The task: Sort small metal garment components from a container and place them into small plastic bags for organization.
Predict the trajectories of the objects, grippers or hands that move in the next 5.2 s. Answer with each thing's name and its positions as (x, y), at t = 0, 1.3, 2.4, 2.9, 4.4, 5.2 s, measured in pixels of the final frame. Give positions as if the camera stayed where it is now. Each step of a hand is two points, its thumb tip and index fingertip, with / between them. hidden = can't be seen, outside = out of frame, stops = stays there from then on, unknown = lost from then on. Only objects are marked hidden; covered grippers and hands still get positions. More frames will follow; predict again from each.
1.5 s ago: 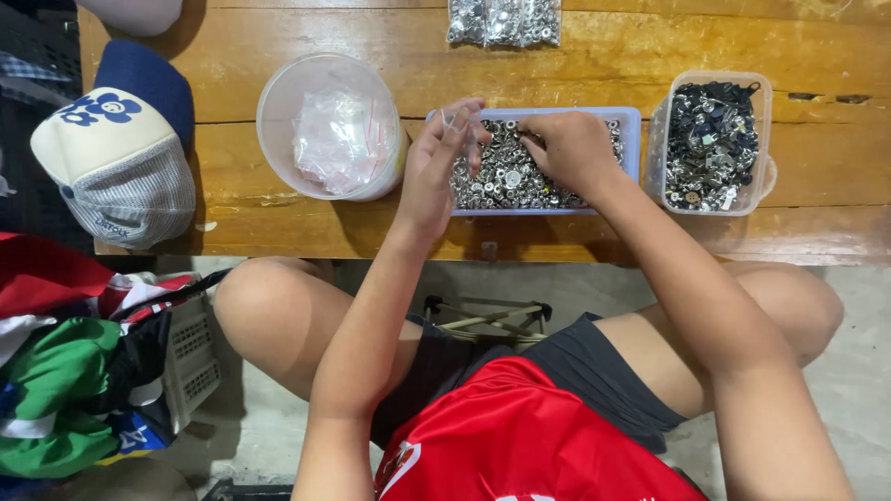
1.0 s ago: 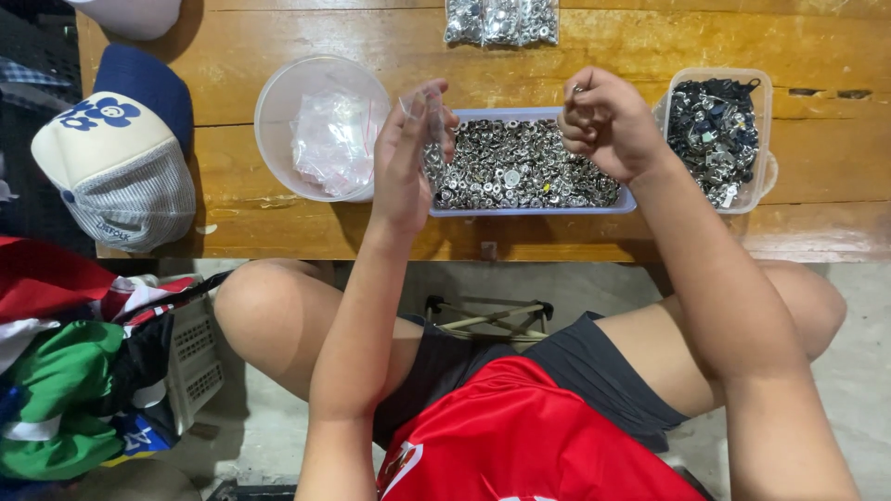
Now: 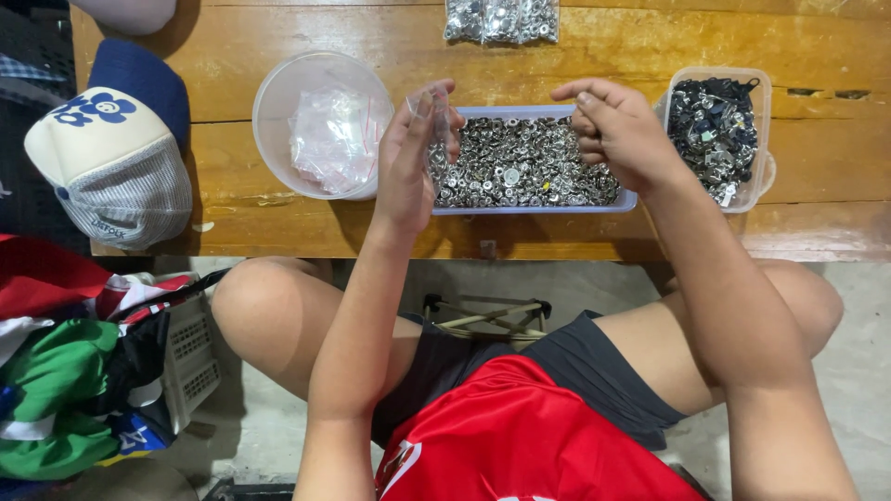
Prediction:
small clear zip bag: (433, 128) (436, 128) (436, 129) (438, 128) (454, 138) (528, 174)
handful of silver snap parts: hidden hidden hidden hidden (582, 134) (588, 113)
left hand: (427, 106)/(450, 84) (431, 107)/(454, 86) (435, 107)/(457, 87) (432, 108)/(455, 87) (455, 122)/(475, 105) (560, 194)/(546, 146)
right hand: (576, 97)/(554, 102) (573, 176)/(572, 167) (621, 107)/(633, 117) (572, 135)/(564, 149) (583, 128)/(579, 120) (615, 59)/(584, 105)

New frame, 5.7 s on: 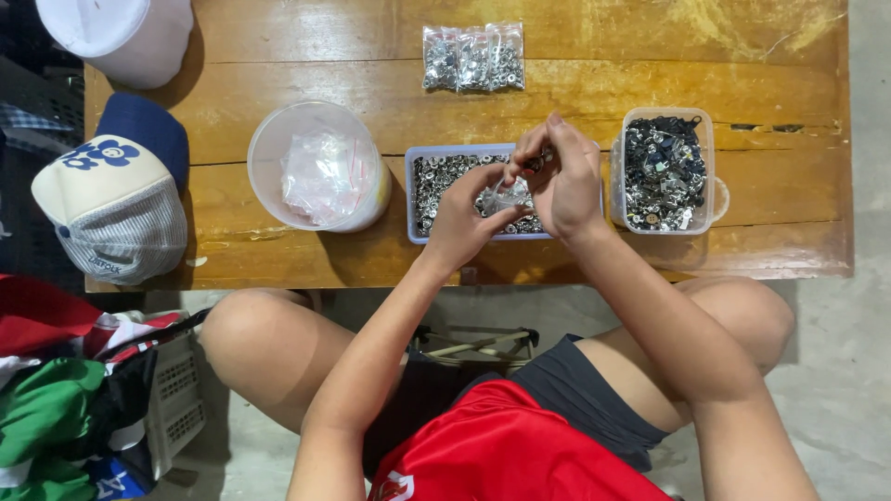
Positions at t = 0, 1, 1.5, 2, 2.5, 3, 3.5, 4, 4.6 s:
small clear zip bag: (503, 196) (501, 196) (467, 190) (489, 166) (441, 157) (425, 144) (421, 151) (420, 147) (427, 161)
left hand: (530, 210)/(514, 172) (533, 206)/(517, 185) (427, 157)/(451, 134) (506, 192)/(496, 177) (448, 166)/(457, 154) (454, 169)/(445, 122) (456, 184)/(440, 134) (460, 176)/(438, 124) (456, 179)/(447, 139)
right hand: (556, 115)/(529, 152) (546, 135)/(510, 172) (481, 228)/(471, 190) (508, 203)/(503, 190) (633, 117)/(638, 100) (562, 176)/(558, 170) (583, 165)/(578, 152) (537, 210)/(547, 216) (573, 172)/(577, 178)

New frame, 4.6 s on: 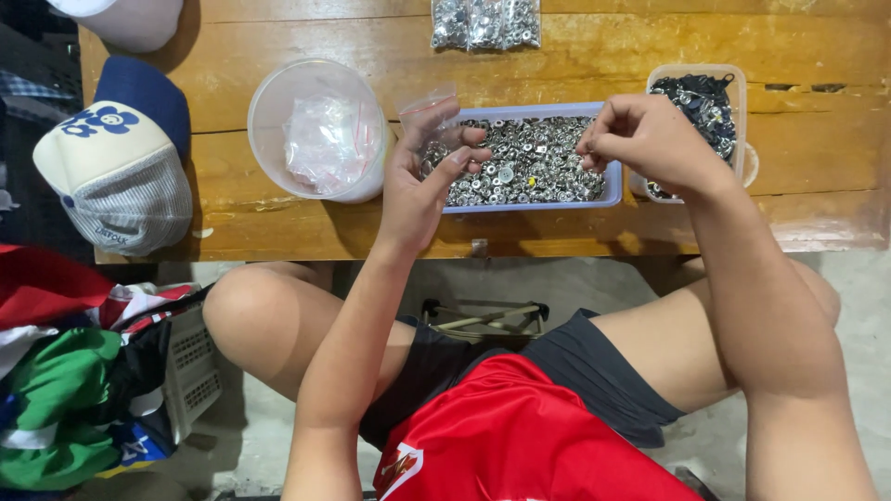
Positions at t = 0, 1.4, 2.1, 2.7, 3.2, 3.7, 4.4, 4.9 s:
right hand: (591, 144)/(595, 150) (591, 127)/(584, 125) (599, 193)/(590, 191) (658, 118)/(637, 128) (590, 184)/(586, 181) (587, 167)/(589, 169) (594, 138)/(591, 159) (594, 168)/(592, 168)

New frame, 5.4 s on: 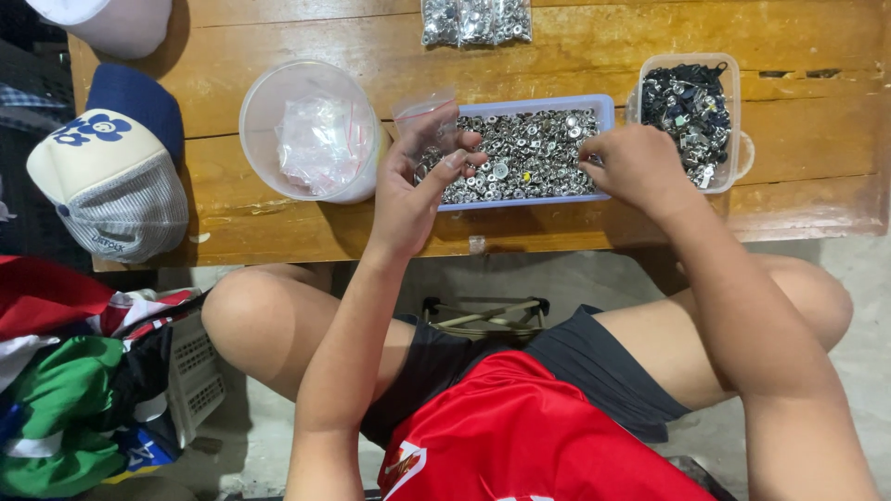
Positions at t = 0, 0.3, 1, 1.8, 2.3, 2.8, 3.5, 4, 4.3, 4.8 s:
small clear zip bag: (430, 134) (430, 132) (431, 137) (457, 158) (467, 160) (508, 168) (507, 169) (509, 166) (509, 164) (475, 161)
handful of silver snap parts: hidden hidden (632, 143) (594, 151) (574, 154) (558, 125) hidden hidden hidden hidden
left hand: (459, 158)/(452, 108) (460, 158)/(451, 108) (456, 157)/(449, 107) (439, 153)/(472, 128) (475, 167)/(471, 125) (524, 185)/(515, 136) (527, 178)/(514, 134) (525, 178)/(513, 145) (525, 178)/(512, 140) (505, 168)/(474, 121)
right hand: (587, 163)/(584, 163) (581, 162)/(591, 168) (650, 125)/(635, 132) (595, 164)/(621, 184) (558, 128)/(554, 142) (586, 72)/(555, 114) (545, 118)/(502, 143) (544, 123)/(501, 150) (549, 118)/(488, 140) (481, 217)/(472, 191)

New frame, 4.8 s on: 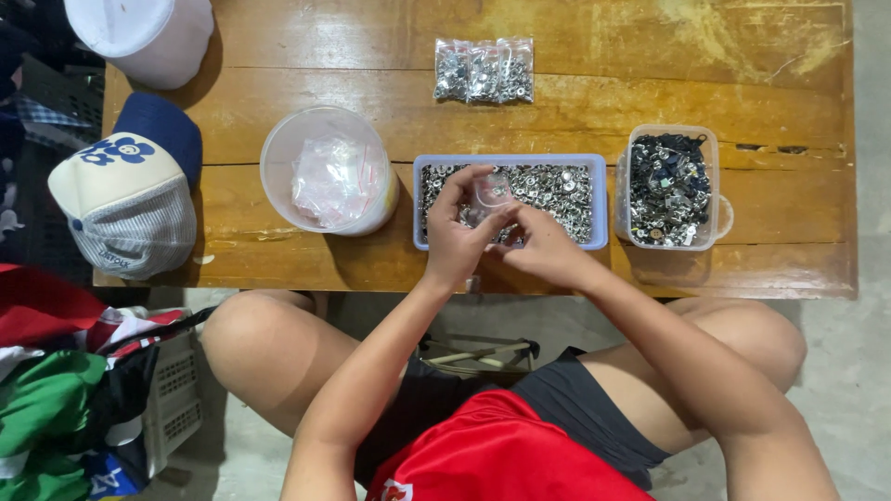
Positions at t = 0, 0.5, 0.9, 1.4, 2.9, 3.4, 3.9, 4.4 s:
small clear zip bag: (487, 199) (503, 201) (471, 178) (469, 180) (484, 195) (490, 192) (497, 200) (502, 209)
left hand: (515, 207)/(490, 164) (526, 224)/(517, 202) (495, 194)/(490, 178) (487, 189)/(483, 175) (504, 200)/(496, 189) (504, 199)/(507, 160) (523, 222)/(509, 174) (531, 228)/(517, 182)
right hand: (488, 251)/(482, 227) (506, 236)/(502, 236) (604, 194)/(601, 186) (590, 224)/(589, 211) (605, 167)/(594, 168) (587, 178)/(586, 175) (576, 179)/(570, 175) (570, 189)/(566, 182)

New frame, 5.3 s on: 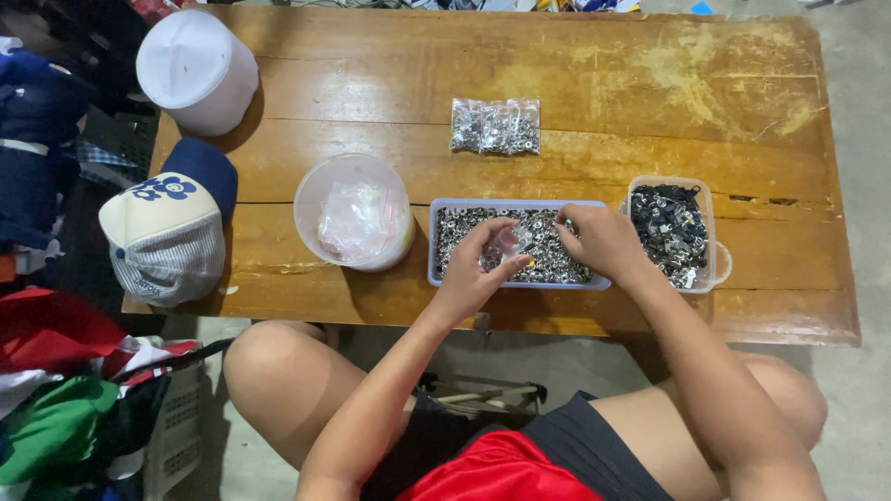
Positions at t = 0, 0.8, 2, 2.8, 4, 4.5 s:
left hand: (531, 261)/(519, 223) (518, 245)/(509, 223) (535, 262)/(520, 230) (536, 272)/(526, 232) (516, 243)/(513, 213) (525, 273)/(520, 224)
right hand: (559, 229)/(561, 223) (590, 210)/(591, 224) (576, 226)/(573, 226) (567, 219)/(565, 220) (539, 224)/(529, 236) (587, 214)/(576, 216)

